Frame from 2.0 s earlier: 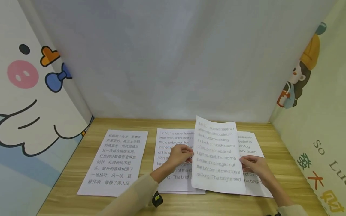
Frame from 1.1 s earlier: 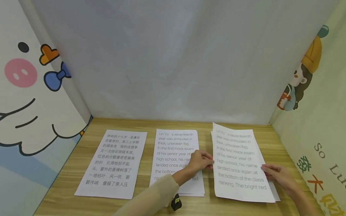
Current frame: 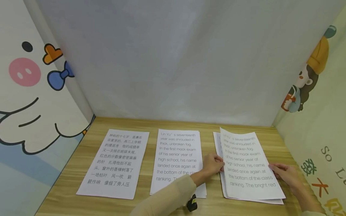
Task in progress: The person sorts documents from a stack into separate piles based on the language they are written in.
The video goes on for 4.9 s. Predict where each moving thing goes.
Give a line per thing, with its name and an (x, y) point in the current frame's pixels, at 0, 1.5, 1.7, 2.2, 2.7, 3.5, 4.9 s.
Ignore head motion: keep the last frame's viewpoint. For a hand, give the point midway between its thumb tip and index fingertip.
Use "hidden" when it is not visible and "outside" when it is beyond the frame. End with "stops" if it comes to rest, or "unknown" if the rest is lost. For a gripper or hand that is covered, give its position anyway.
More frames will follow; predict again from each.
white sheet with English text: (179, 160) (179, 160) (179, 160) (179, 160) (179, 160) (180, 161) (187, 159)
left hand: (219, 160) (194, 156) (181, 155) (159, 151) (153, 155) (156, 156) (162, 155)
right hand: (262, 161) (248, 153) (239, 152) (217, 154) (206, 157) (202, 161) (207, 159)

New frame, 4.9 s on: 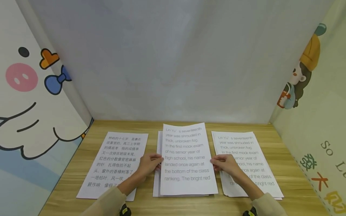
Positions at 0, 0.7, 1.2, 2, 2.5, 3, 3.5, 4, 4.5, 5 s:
white sheet with English text: (187, 158) (199, 158) (213, 159) (234, 161) (243, 163) (247, 161) (245, 162) stops
left hand: (161, 155) (173, 154) (187, 155) (205, 157) (215, 158) (218, 159) (218, 158) (206, 156) (181, 159) (157, 164)
right hand: (206, 157) (218, 157) (231, 160) (249, 161) (256, 161) (262, 158) (262, 159) (260, 157) (229, 154) (209, 156)

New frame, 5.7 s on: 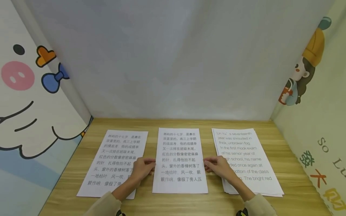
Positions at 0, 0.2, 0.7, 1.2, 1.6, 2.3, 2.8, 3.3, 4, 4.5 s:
white sheet with Chinese text: (180, 158) (179, 159) (180, 160) (177, 159) (171, 160) (147, 161) (128, 162) (117, 165) (114, 162) (115, 161)
left hand: (154, 160) (155, 159) (156, 160) (154, 159) (147, 160) (124, 160) (104, 160) (94, 161) (92, 158) (89, 157)
right hand: (200, 158) (200, 158) (199, 156) (198, 158) (192, 159) (169, 160) (151, 163) (140, 165) (137, 161) (143, 158)

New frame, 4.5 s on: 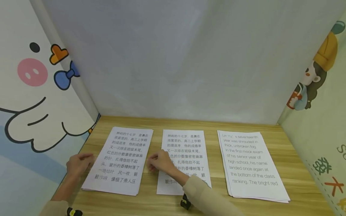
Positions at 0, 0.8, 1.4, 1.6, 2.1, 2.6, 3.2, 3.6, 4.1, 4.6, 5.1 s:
white sheet with Chinese text: (184, 161) (184, 161) (184, 161) (184, 161) (184, 163) (184, 162) (179, 160) (169, 159) (154, 162) (134, 157) (123, 154)
left hand: (96, 153) (142, 152) (158, 156) (160, 157) (161, 158) (160, 158) (153, 158) (145, 156) (130, 158) (111, 152) (101, 149)
right hand: (148, 157) (184, 153) (206, 157) (205, 158) (205, 160) (205, 161) (200, 160) (191, 161) (177, 163) (157, 158) (147, 155)

